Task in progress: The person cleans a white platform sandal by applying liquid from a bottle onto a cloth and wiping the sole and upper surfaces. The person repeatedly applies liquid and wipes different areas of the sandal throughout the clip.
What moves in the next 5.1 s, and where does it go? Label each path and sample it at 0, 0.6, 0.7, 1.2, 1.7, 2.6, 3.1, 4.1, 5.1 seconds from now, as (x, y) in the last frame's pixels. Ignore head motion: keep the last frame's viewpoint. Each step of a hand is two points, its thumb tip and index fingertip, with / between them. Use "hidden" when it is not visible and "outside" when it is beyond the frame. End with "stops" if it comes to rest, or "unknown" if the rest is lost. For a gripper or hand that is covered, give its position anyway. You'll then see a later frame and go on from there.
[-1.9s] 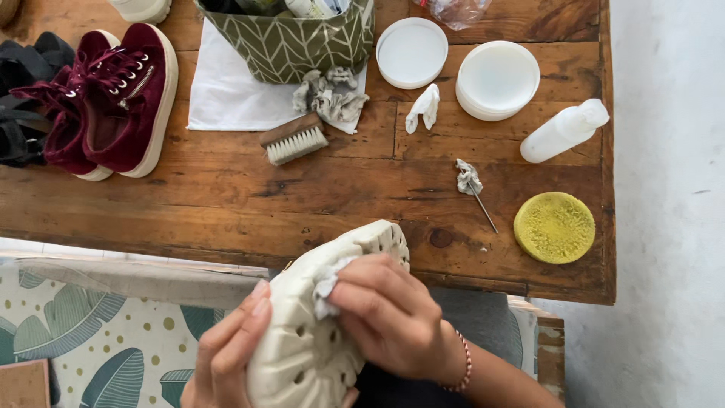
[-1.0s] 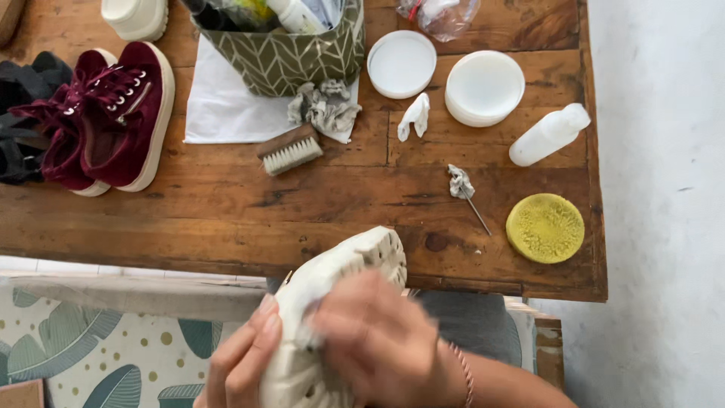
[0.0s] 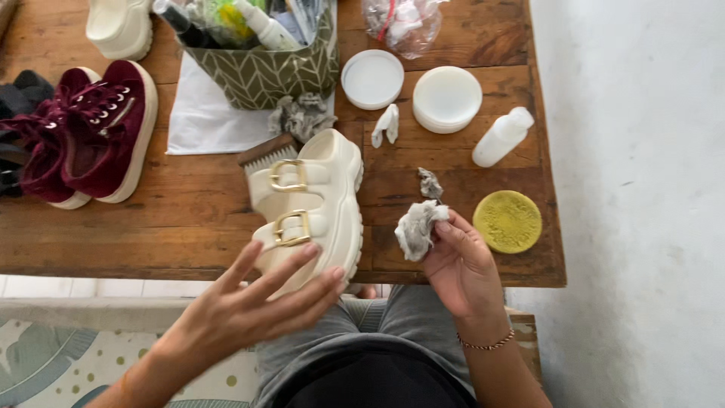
white platform sandal with gold buckles: (312, 210) (320, 227) stops
small stained white wiping cloth: (419, 228) (436, 240) (434, 246) (442, 241) (430, 237) (417, 221) (418, 219) (404, 215) (415, 214)
white plastic bottle: (502, 137) (502, 137) (502, 137) (502, 137) (502, 137) (470, 156) (461, 143) (495, 131) (493, 142)
left hand: (305, 289)/(342, 286) (372, 324)/(360, 284) (403, 291)/(385, 234) (418, 244)/(424, 227) (404, 225)/(424, 225) (393, 218)/(413, 203) (391, 220)/(410, 202) (383, 220)/(387, 189) (409, 227)/(403, 208)
right hand: (440, 225)/(432, 214) (451, 245)/(453, 232) (450, 252)/(454, 238) (458, 245)/(473, 218) (432, 262)/(432, 277) (447, 178)/(439, 184) (449, 167)/(421, 181) (478, 140)/(508, 111) (418, 224)/(416, 207)

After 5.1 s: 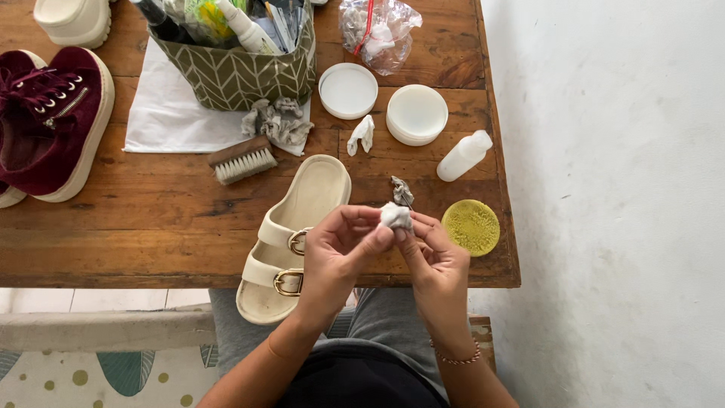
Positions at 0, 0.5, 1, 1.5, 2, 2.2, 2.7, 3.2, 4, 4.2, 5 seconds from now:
white platform sandal with gold buckles: (294, 236) (294, 236) (294, 236) (259, 250) (248, 232) (247, 235) (240, 243) (230, 238) (223, 216) (213, 220) (198, 279)
small stained white wiping cloth: (395, 219) (401, 234) (441, 227) (432, 228) (344, 244) (319, 243) (279, 226) (265, 224) (271, 225) (288, 231) (291, 262)
left hand: (390, 231)/(383, 213) (389, 223)/(389, 225) (339, 309)/(307, 292) (250, 320)/(224, 267) (239, 188)/(228, 161) (230, 169)/(225, 157) (226, 199)/(225, 197) (197, 199)/(204, 193) (190, 207)/(186, 193) (165, 225)/(163, 209) (93, 353)/(95, 326)
right hand: (399, 228)/(396, 212) (416, 238)/(409, 229) (448, 236)/(449, 224) (434, 238)/(439, 226) (345, 255)/(349, 248) (319, 252)/(322, 246) (289, 241)/(284, 227) (276, 247)/(270, 232) (288, 239)/(278, 239) (296, 242)/(288, 242) (305, 264)/(294, 260)

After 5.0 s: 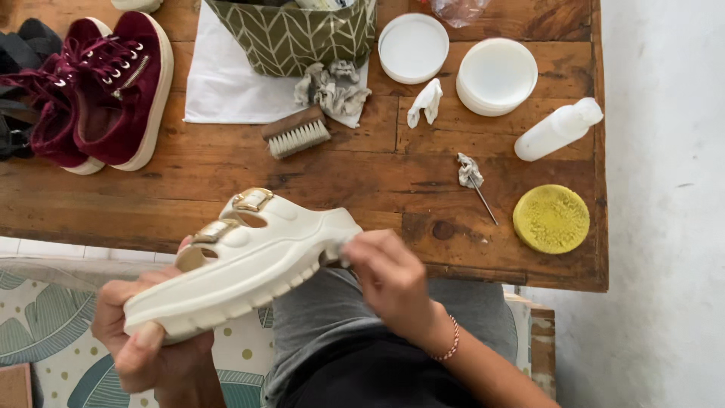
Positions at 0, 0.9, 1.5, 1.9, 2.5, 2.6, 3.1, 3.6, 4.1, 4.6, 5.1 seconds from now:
white platform sandal with gold buckles: (247, 266) (234, 251) (238, 254) (240, 257) (278, 197) (291, 191) (293, 189) (295, 190) (293, 199) (258, 277) (272, 302)
small stained white wiping cloth: (341, 250) (328, 234) (360, 229) (361, 230) (352, 206) (347, 176) (336, 177) (339, 162) (379, 166) (289, 243) (305, 250)
left hand: (154, 334)/(156, 306) (132, 307)/(150, 278) (181, 295)/(145, 312) (147, 312)/(153, 304) (227, 175)/(228, 133) (258, 155)/(255, 129) (260, 151)/(254, 126) (261, 153)/(256, 131) (242, 163)/(248, 135) (283, 305)/(214, 270) (290, 331)/(227, 326)
right hand: (355, 253)/(344, 249) (359, 247)/(338, 240) (370, 233)/(357, 228) (370, 235)/(356, 231) (355, 216)/(354, 205) (349, 190)/(346, 179) (344, 179)/(339, 166) (340, 176)/(348, 172) (384, 179)/(391, 166) (297, 244)/(298, 237) (309, 253)/(305, 246)

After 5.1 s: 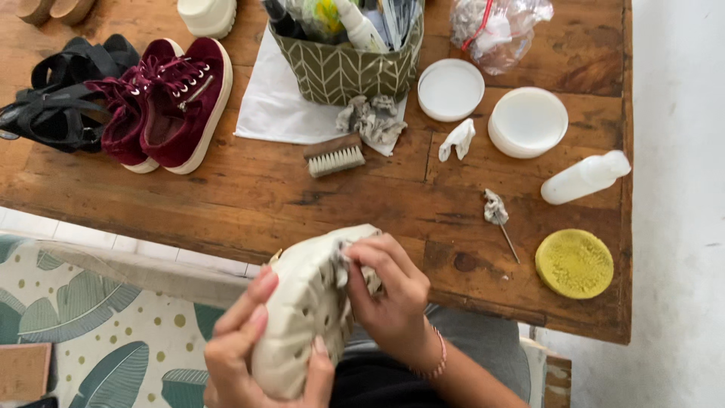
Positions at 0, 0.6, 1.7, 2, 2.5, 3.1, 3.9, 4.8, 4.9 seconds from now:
white platform sandal with gold buckles: (308, 306) (313, 310) (311, 306) (313, 306) (310, 303) (308, 298) (293, 295) (291, 304) (291, 305)
small stained white wiping cloth: (342, 262) (346, 266) (352, 265) (352, 245) (338, 263) (336, 285) (324, 262) (325, 251) (324, 260)
left hand: (321, 335)/(269, 322) (316, 345)/(257, 340) (314, 347)/(253, 344) (309, 352)/(251, 344) (312, 350)/(253, 343) (304, 344)/(239, 339) (285, 348)/(209, 324) (285, 369)/(217, 318) (285, 371)/(218, 322)
right hand: (346, 266)/(343, 259) (351, 264)/(345, 261) (356, 257)/(354, 248) (354, 259)/(352, 254) (341, 271)/(341, 266) (344, 294)/(344, 291) (330, 269)/(329, 267) (326, 260)/(328, 258) (326, 264)/(328, 267)

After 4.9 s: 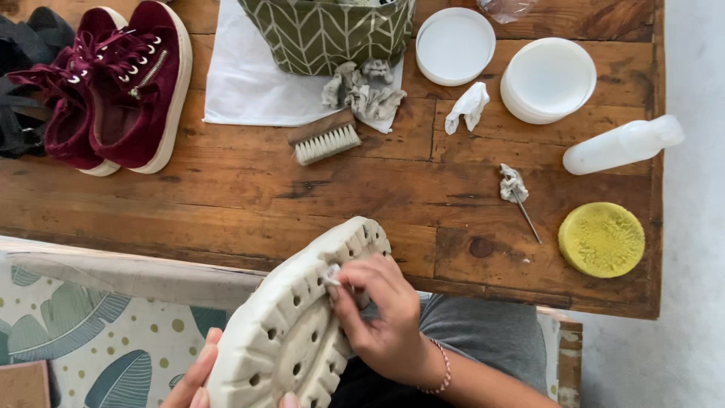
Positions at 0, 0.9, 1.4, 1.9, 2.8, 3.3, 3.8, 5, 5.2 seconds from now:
white platform sandal with gold buckles: (297, 320) (309, 310) (301, 327) (287, 282) (462, 184) (471, 195) (528, 212) (532, 213) (527, 203)
small stained white wiping cloth: (331, 278) (323, 298) (337, 254) (454, 213) (479, 202) (515, 201) (517, 173) (502, 184) (497, 180)
left hand: (299, 395)/(217, 349) (253, 376)/(233, 347) (304, 385)/(216, 379) (231, 312)/(176, 244) (466, 133)/(476, 100) (439, 70)/(471, 71) (518, 80)/(547, 97) (537, 93)/(550, 98) (522, 96)/(535, 92)
right hand: (335, 284)/(337, 284) (326, 301)/(328, 295) (334, 258)/(332, 259) (457, 225)/(465, 209) (468, 215)/(466, 210) (524, 220)/(523, 207) (524, 187)/(523, 168) (514, 192)/(512, 174) (496, 199)/(498, 180)

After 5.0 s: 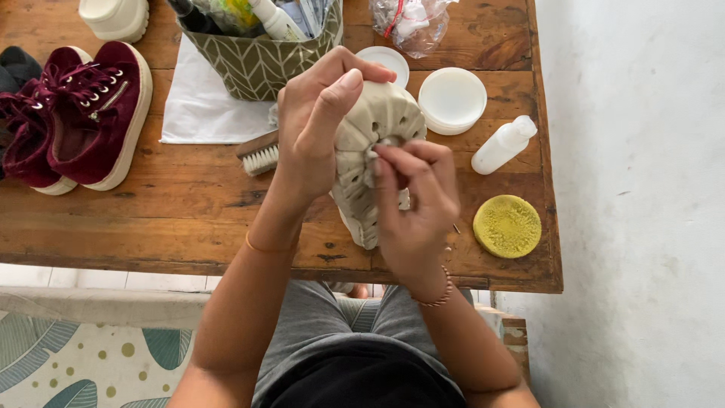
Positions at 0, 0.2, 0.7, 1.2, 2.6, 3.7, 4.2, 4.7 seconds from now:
white platform sandal with gold buckles: (372, 161) (368, 156) (372, 151) (349, 171) (411, 214) (335, 204) stops
small stained white wiping cloth: (376, 158) (366, 151) (376, 192) (446, 226) (484, 214) (441, 230) (442, 230) (427, 213)
left hand: (350, 75)/(387, 88) (344, 78)/(376, 85) (349, 81)/(376, 80) (344, 45)/(373, 85) (400, 191)/(413, 185) (432, 220)/(431, 220) (411, 212)/(410, 215) (417, 209)/(427, 199)
right hand: (383, 162)/(384, 150) (366, 164)/(368, 152) (381, 201)/(379, 190) (463, 221)/(455, 214) (469, 222)/(480, 203) (457, 243)/(460, 231) (466, 233)/(469, 224) (501, 153)/(563, 133)

